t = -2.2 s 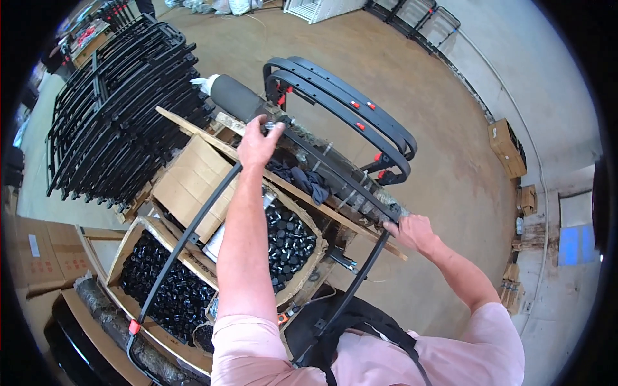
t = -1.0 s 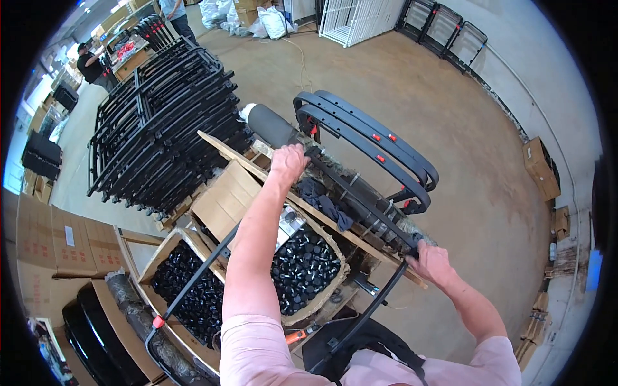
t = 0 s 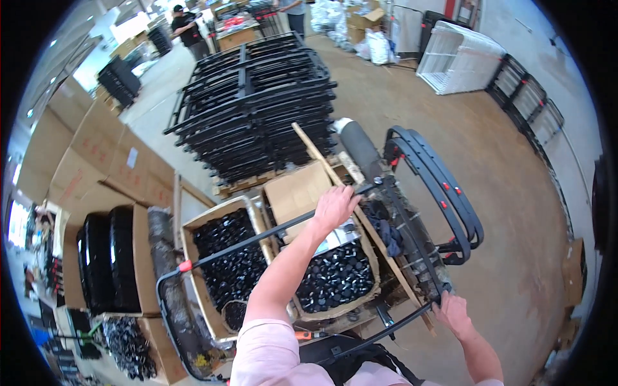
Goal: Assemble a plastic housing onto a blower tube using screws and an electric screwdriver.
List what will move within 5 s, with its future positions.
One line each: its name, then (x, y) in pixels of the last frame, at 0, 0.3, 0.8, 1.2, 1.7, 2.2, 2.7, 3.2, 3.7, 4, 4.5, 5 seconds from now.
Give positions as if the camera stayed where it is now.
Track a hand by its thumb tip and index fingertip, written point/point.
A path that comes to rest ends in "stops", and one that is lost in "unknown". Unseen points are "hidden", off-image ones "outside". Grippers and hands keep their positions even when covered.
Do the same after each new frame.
black tubular metal frame with red clips: (304, 280) (280, 286) stops
black power cord with colored wire ends: hidden hidden hidden hidden (107, 359) (101, 361) (238, 355) (300, 358) outside outside outside outside
left hand: (358, 200)/(351, 197) (267, 264)/(264, 265) (163, 343)/(164, 344) (124, 358)/(130, 363) (111, 354)/(114, 354) (102, 362)/(103, 356) (247, 372)/(248, 371) (303, 376)/(308, 379) outside outside outside outside
right hand: (434, 302)/(445, 305) (441, 297)/(450, 298) (457, 272)/(461, 277) (442, 276)/(448, 280) (445, 281)/(452, 281) (446, 271)/(453, 272) (270, 348)/(262, 332) (293, 287)/(290, 298) (263, 300)/(261, 313) outside outside outside

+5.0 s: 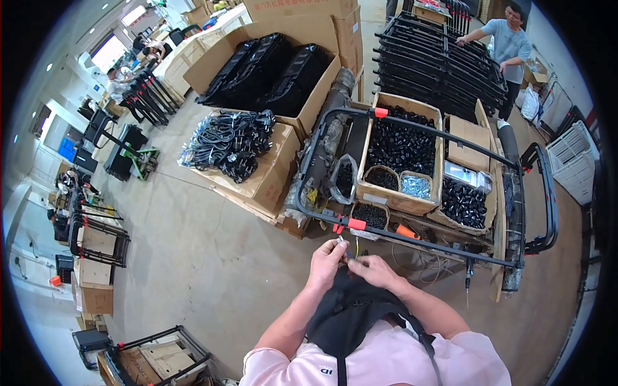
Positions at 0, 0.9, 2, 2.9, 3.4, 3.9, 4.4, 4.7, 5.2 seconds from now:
black power cord with colored wire ends: (350, 262) (324, 249) (317, 244) (316, 235) (319, 231) (316, 225) (316, 222) (318, 221) (322, 226)
left hand: (342, 243)/(346, 244) (324, 227)/(327, 232) (315, 227)/(315, 231) (315, 245)/(319, 251) (316, 242)/(323, 245) (314, 241)/(319, 242) (317, 229)/(319, 232) stops
right hand: (352, 264)/(354, 273) (331, 243)/(323, 252) (321, 239)/(314, 246) (331, 221)/(338, 224) (342, 186)/(338, 193) (325, 189)/(324, 193) (313, 179)/(316, 185) (314, 178)/(318, 184) (346, 184)/(342, 184)

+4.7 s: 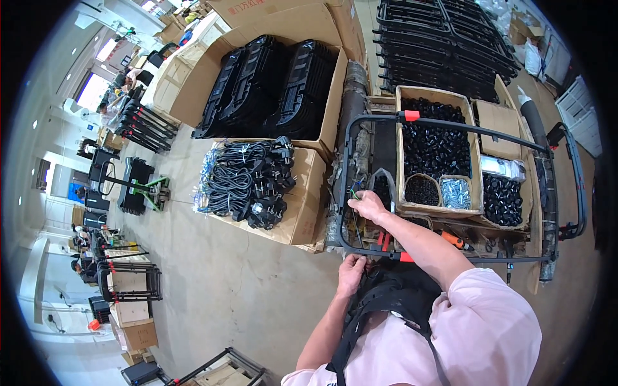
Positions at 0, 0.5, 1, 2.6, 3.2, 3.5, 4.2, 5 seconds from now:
small black cord clip: hidden hidden hidden hidden (393, 201) (400, 254) (368, 256) (354, 259)
right hand: (350, 202)/(354, 207) (384, 201)/(379, 199) (385, 210)/(387, 211) (389, 200)/(390, 200) (395, 210)/(396, 204) (404, 254)/(403, 249) (369, 255)/(365, 254) (362, 265)/(357, 257)

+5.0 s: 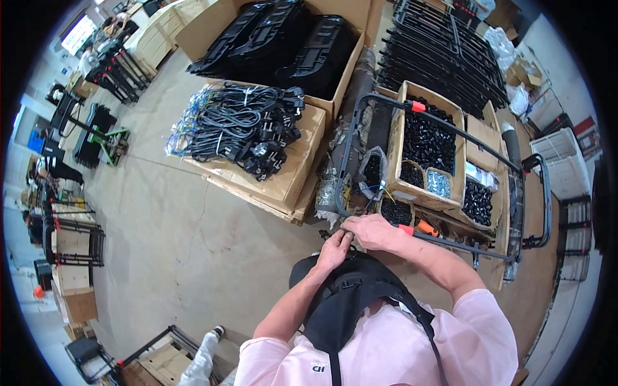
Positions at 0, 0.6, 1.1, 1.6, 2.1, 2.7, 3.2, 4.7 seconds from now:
red-handled pliers: (367, 209) (367, 209) (367, 209) (367, 209) (367, 209) (365, 233) (366, 253) (357, 255)
right hand: (354, 235)/(348, 227) (360, 232)/(358, 224) (354, 235)/(351, 230) (352, 237)/(349, 232) (363, 242)/(372, 232) (356, 241)/(359, 238) (362, 267)/(367, 247) (348, 274)/(369, 242)

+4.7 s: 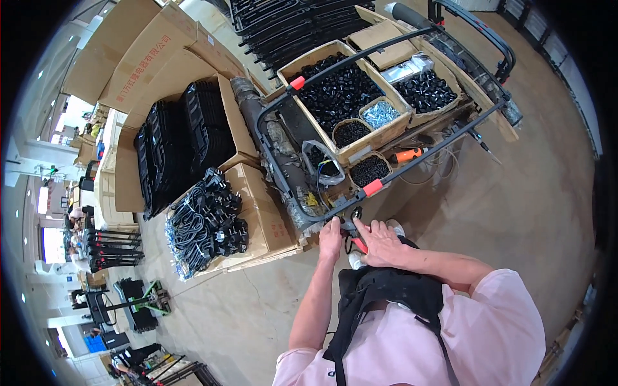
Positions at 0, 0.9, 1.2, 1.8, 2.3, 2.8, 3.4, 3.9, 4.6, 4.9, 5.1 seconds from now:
black power cord with colored wire ends: (340, 222) (333, 210) (332, 214) (330, 215) (332, 215) (327, 200) stops
red-handled pliers: (355, 239) (349, 230) (348, 230) (355, 232) (352, 232) (361, 211) (351, 198) stops
black vented plastic housing: hidden hidden hidden hidden hidden hidden hidden (144, 170) (113, 175) (207, 143) (282, 150)
left hand: (337, 218)/(344, 223) (330, 193)/(324, 201) (328, 191)/(323, 198) (329, 191)/(323, 199) (327, 192)/(322, 201) (322, 194)/(314, 186) (314, 187)/(301, 177) (160, 201)/(148, 201) (130, 212)/(130, 215) (233, 214)/(227, 213) (301, 213)/(295, 211)
right hand: (367, 257)/(361, 219) (348, 246)/(345, 225) (347, 253)/(346, 223) (359, 246)/(355, 226) (363, 246)/(361, 236) (359, 220)/(363, 220) (360, 216)/(360, 220) (451, 208)/(449, 210) (376, 175)/(377, 168) (279, 148)/(280, 144) (297, 160)/(297, 160)

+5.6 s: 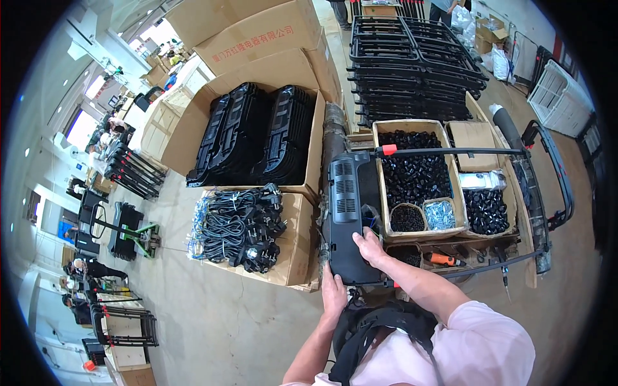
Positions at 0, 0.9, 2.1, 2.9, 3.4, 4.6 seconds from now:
orange electric screwdriver: (444, 260) (444, 260) (447, 256) (466, 286) (511, 296) (431, 249)
handful of small black screws: hidden hidden hidden (401, 259) (408, 254) (378, 260)
left hand: (337, 276)/(327, 262) (406, 260)/(411, 254) (404, 260)/(400, 262) (411, 255)/(413, 256) (414, 245)/(419, 247) (371, 246)/(378, 246)
right hand: (356, 234)/(358, 233) (463, 260)/(457, 260) (431, 255)/(427, 262) (456, 283)/(452, 277) (493, 289)/(506, 270) (410, 259)/(412, 237)

